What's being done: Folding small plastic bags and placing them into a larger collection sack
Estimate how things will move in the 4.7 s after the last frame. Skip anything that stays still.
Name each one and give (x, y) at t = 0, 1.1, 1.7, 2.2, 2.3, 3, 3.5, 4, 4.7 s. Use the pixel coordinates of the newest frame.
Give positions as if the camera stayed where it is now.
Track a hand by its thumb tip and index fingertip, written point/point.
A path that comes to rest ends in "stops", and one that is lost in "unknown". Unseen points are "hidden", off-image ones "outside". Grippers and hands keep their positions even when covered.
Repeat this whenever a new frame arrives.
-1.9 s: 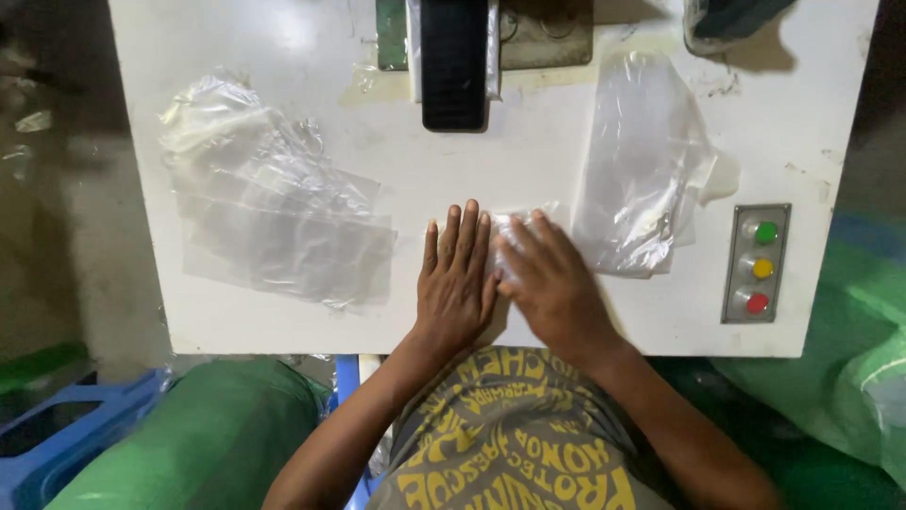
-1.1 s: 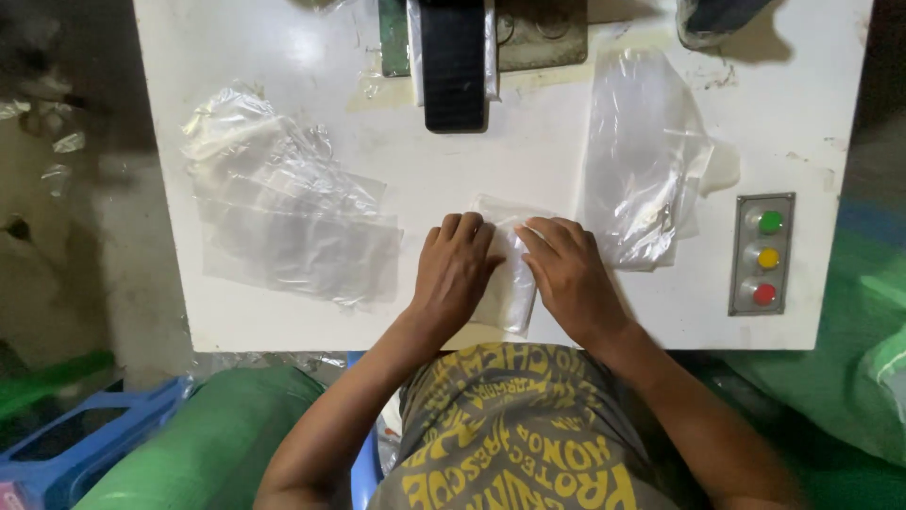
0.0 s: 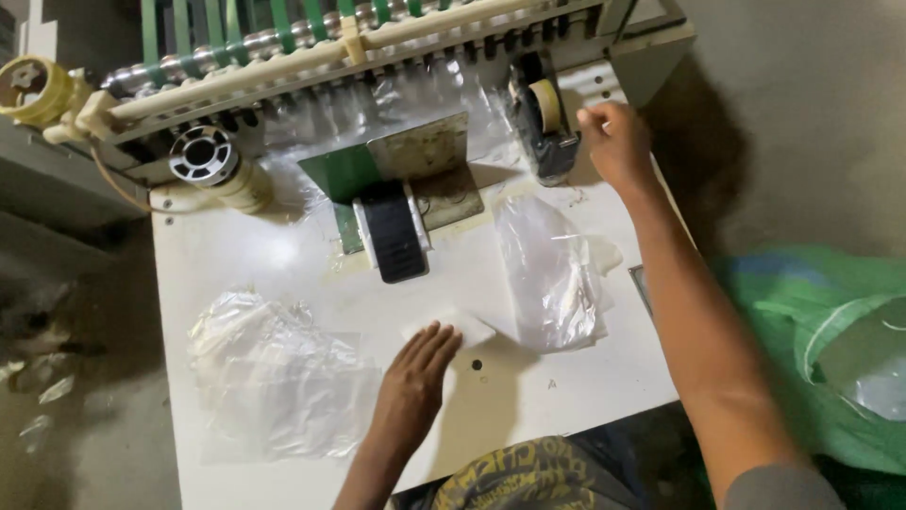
bundle of clear plastic bags: (453, 333) (522, 379) (495, 360) stops
bundle of clear plastic bags: (549, 272) (549, 272) (549, 272) (555, 270) (543, 265) (501, 276) (507, 304) (518, 448) (485, 468)
left hand: (434, 366)/(460, 332) (507, 356)/(520, 345) (513, 274)/(490, 265) (506, 274)/(503, 268) (505, 271)/(502, 266) (505, 259)/(465, 244) (512, 297)/(493, 285) (459, 431)/(479, 413) (429, 460)/(453, 446)
right hand: (577, 112)/(580, 117) (529, 348)/(550, 340) (623, 236)/(620, 234) (570, 239)/(562, 252) (558, 255)/(560, 250) (505, 253)/(507, 237) (502, 293)/(499, 278) (542, 424)/(494, 417) (503, 448)/(476, 451)

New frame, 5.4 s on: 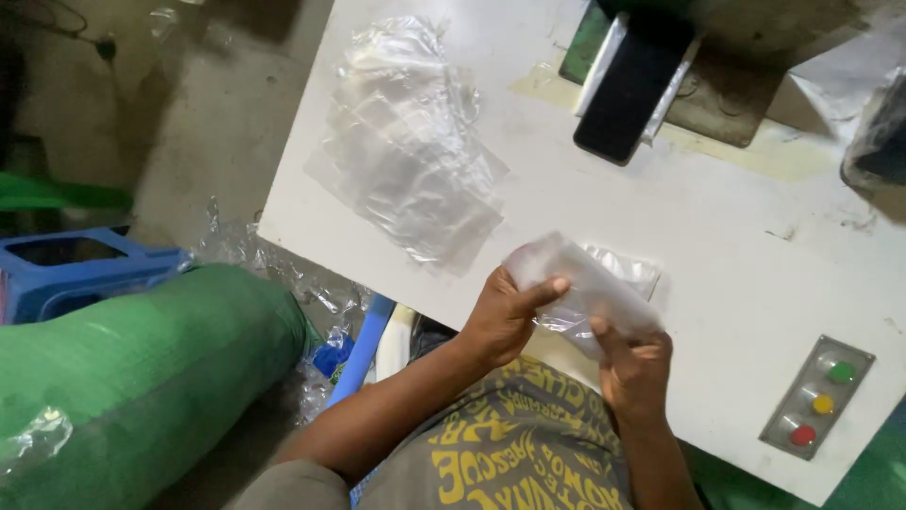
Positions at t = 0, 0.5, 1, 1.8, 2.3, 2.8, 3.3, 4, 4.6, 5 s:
bundle of clear plastic bags: (583, 290) (541, 312) (619, 288) (652, 280) (595, 264) (632, 288) (624, 282) (585, 344) (682, 302) (659, 279)
single clear plastic bag: (411, 205) (414, 216) (447, 232) (591, 227) (587, 260) (624, 287) (615, 282) (577, 342) (661, 293) (643, 271)
left hand: (575, 289)/(566, 252) (419, 206)/(404, 195) (451, 226)/(461, 229) (608, 305)/(634, 284) (637, 334)/(673, 333) (605, 302)/(609, 237) (595, 284)/(614, 235) (584, 309)/(580, 293) (659, 281)/(662, 273) (608, 291)/(646, 291)
right hand: (579, 318)/(597, 289) (539, 322)/(533, 291) (619, 299)/(632, 272) (635, 298)/(647, 266) (624, 292)/(610, 284) (697, 269)/(676, 256) (587, 305)/(619, 254) (601, 307)/(603, 311) (686, 276)/(697, 267) outside

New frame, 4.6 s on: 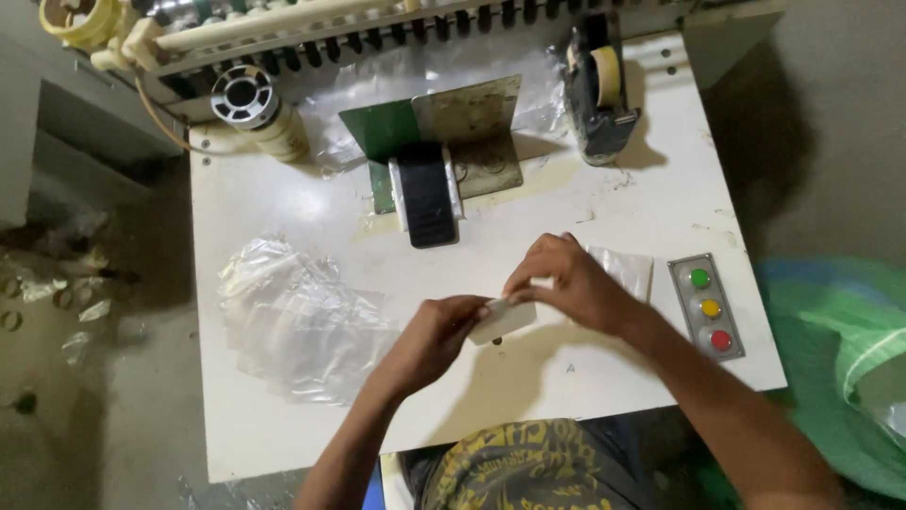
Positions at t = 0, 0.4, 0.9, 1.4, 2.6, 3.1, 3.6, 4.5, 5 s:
bundle of clear plastic bags: (623, 279) (623, 279) (623, 279) (623, 279) outside hidden hidden hidden hidden
bundle of clear plastic bags: (503, 317) (494, 308) (514, 304) (543, 299) outside hidden hidden hidden hidden
bundle of clear plastic bags: hidden hidden hidden hidden hidden hidden (364, 96) (470, 313) (495, 294)
bundle of clear plastic bags: hidden hidden hidden hidden hidden hidden (502, 80) (572, 217) (572, 217)
single clear plastic bag: (503, 317) (494, 308) (514, 304) (543, 299) outside hidden hidden hidden hidden
left hand: (490, 311)/(494, 304) (485, 337)/(508, 320) (503, 332)/(526, 318) (548, 341)/(557, 338) unknown
right hand: (516, 294)/(518, 284) (618, 87)/(607, 116) (623, 145)/(627, 168) (565, 332)/(571, 313) outside (571, 180)/(571, 167) (503, 81)/(510, 87) (521, 349)/(506, 260) (516, 338)/(520, 326)

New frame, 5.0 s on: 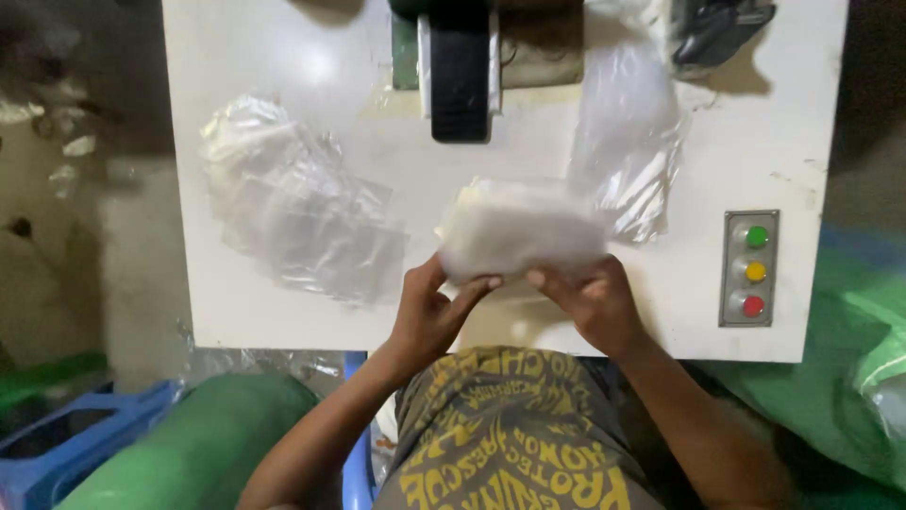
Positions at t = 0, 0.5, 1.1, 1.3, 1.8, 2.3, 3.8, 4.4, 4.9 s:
bundle of clear plastic bags: (521, 234) (498, 327) (490, 331) (490, 308) (474, 280) (527, 246) (469, 254) (488, 267) (499, 256)
single clear plastic bag: hidden hidden hidden hidden (306, 263) (328, 258) (469, 254) (488, 267) (499, 256)
left hand: (492, 289)/(489, 269) (455, 348)/(473, 375) (468, 333)/(457, 327) (471, 288)/(458, 273) (460, 274)/(442, 226) (371, 272)/(368, 273) (506, 308)/(522, 293) (487, 277)/(467, 226) (478, 267)/(468, 224)
right hand: (534, 286)/(540, 273) (549, 337)/(548, 308) (539, 302)/(491, 314) (514, 310)/(511, 289) (488, 302)/(494, 270) (530, 260)/(540, 240) (530, 265)/(516, 255) (513, 268)/(510, 226) (506, 263)/(512, 212)

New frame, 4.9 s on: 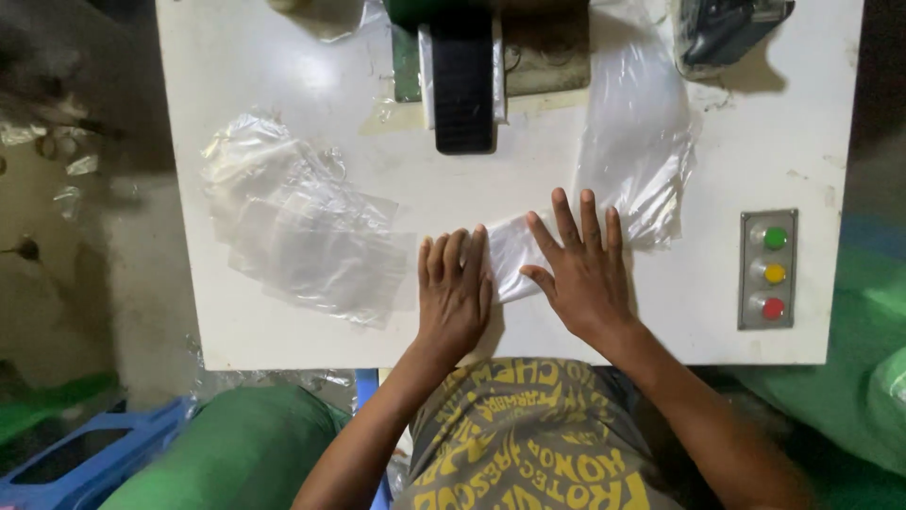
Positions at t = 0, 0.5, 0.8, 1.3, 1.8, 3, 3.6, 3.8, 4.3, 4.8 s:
bundle of clear plastic bags: (512, 259) (514, 313) (526, 329) (522, 241) (518, 240) (598, 305) (580, 285) stops
bundle of clear plastic bags: (637, 149) (637, 149) (637, 149) (637, 149) (637, 149) (637, 149) (643, 152) (652, 156) (624, 177) (533, 355)
single clear plastic bag: (512, 259) (513, 312) (526, 329) (521, 240) (518, 240) (598, 305) (580, 285) stops
left hand: (490, 271)/(479, 227) (506, 284)/(497, 271) (515, 303)/(510, 290) (479, 253)/(504, 228) (497, 273)/(524, 252) (587, 296)/(594, 290) (629, 155)/(594, 139) (627, 161)/(598, 144) (590, 262)/(568, 246) (488, 376)/(484, 406)
right hand: (519, 266)/(524, 214) (517, 289)/(523, 277) (532, 303)/(534, 300) (614, 170)/(653, 111) outside (595, 289)/(630, 275) (636, 143)/(670, 130) (669, 140)/(684, 151) (617, 302)/(629, 251) (559, 355)/(571, 331)

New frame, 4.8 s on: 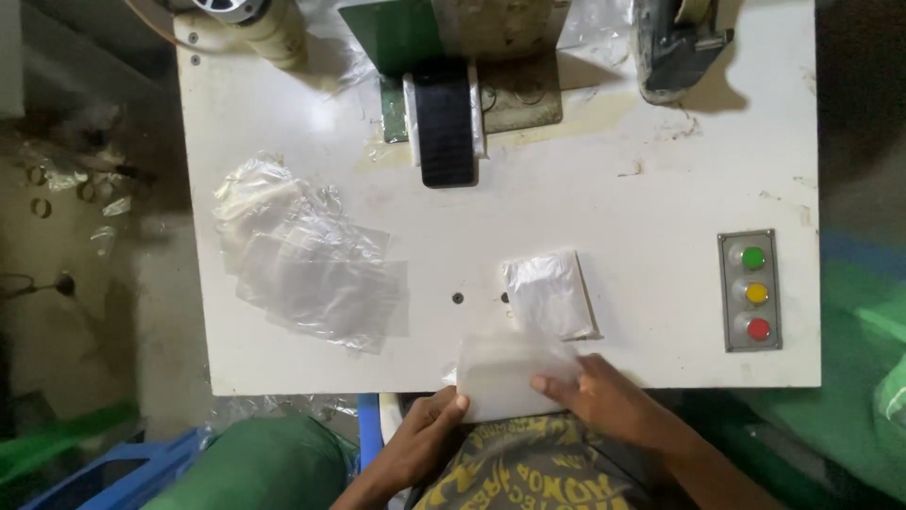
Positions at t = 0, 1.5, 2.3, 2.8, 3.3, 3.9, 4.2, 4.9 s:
bundle of clear plastic bags: (517, 375) (467, 337) (413, 356) (447, 356) (458, 265) (480, 282) (490, 277) (490, 311)
single clear plastic bag: hidden (331, 317) (386, 325) (410, 283) (458, 256) (486, 282) (496, 278) (493, 303)
left hand: (468, 394)/(466, 425) (335, 303)/(324, 279) (399, 356)/(410, 322) (413, 328)/(403, 320) (479, 322)/(488, 302) (485, 300)/(462, 247) (491, 295)/(468, 243) (490, 310)/(461, 259)
right hand: (538, 374)/(554, 352) (479, 343)/(473, 316) (435, 363)/(426, 339) (483, 338)/(471, 318) (515, 282)/(514, 280) (508, 259)/(502, 263) (508, 281)/(500, 246) (497, 296)/(493, 263)

